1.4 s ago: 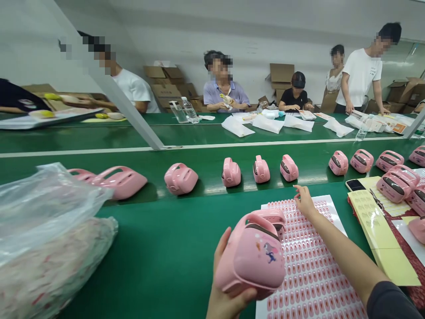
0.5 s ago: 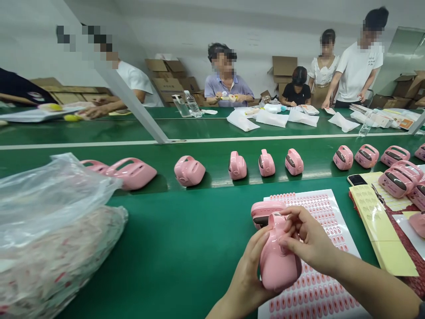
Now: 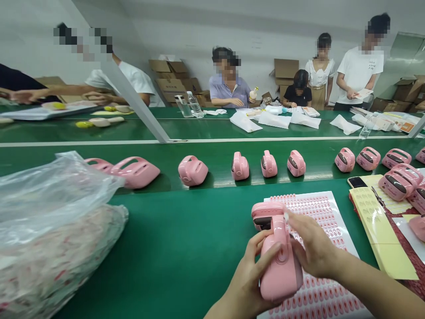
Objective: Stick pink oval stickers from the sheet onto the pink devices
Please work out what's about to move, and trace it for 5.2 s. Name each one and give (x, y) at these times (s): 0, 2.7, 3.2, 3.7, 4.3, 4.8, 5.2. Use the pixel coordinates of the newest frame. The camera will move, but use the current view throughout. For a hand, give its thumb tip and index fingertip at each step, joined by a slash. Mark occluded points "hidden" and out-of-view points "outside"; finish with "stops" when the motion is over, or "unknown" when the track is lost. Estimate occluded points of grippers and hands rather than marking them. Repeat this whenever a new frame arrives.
pink device with handle: (280, 262) (343, 157) stops
pink device with handle: (296, 163) hidden hidden hidden (303, 238) stops
small gray label: hidden hidden hidden hidden (337, 224) (309, 236) (305, 239)
right hand: (295, 245)/(290, 223) (377, 214)/(379, 218) (379, 214)/(378, 217) (377, 214)/(377, 217) (341, 221)/(342, 225) (312, 231)/(313, 234) (309, 231)/(311, 235)

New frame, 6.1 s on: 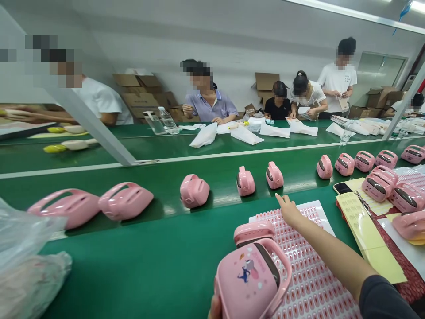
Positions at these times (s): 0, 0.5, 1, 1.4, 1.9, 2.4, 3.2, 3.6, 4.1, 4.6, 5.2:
pink device with handle: (262, 269) (235, 261) (243, 257) (243, 258) (240, 259) (239, 262) (239, 261) (239, 262) (242, 261) (245, 260) (242, 291)
pink oval sticker: hidden (271, 231) (255, 254) (256, 255) (250, 253) (249, 256) (254, 256) (255, 255) (253, 257) (254, 258) hidden
right hand: (285, 211)/(274, 196) (273, 227)/(282, 204) (256, 252)/(270, 224) (261, 249)/(270, 225) (265, 264)/(262, 247) (264, 257)/(262, 234) (259, 250)/(262, 215) (261, 248)/(262, 218) (264, 247)/(262, 226) (257, 254)/(270, 206) (281, 211)/(276, 196)

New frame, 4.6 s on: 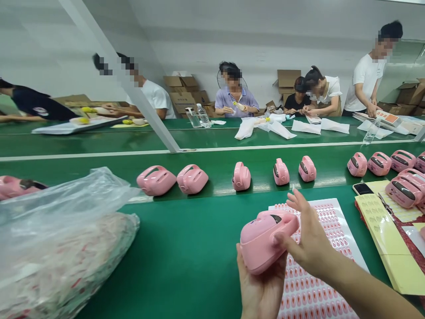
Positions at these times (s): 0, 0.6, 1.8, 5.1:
pink device with handle: (266, 241) (265, 263) (288, 275) (346, 163)
left hand: (245, 241)/(262, 226) (245, 297)/(236, 238) (290, 305)/(276, 251) unknown
right hand: (278, 237)/(291, 196) (297, 203)/(293, 189) (298, 265)/(283, 241) (371, 216)/(370, 225)

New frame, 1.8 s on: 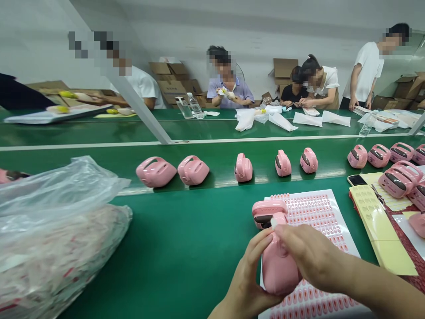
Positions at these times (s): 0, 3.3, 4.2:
pink device with handle: (280, 259) (341, 155) (341, 155)
pink device with handle: (308, 160) hidden (304, 232)
small gray label: hidden (363, 211) (308, 236)
right hand: (290, 251)/(275, 228) (363, 206)/(362, 214) (317, 224)/(315, 227)

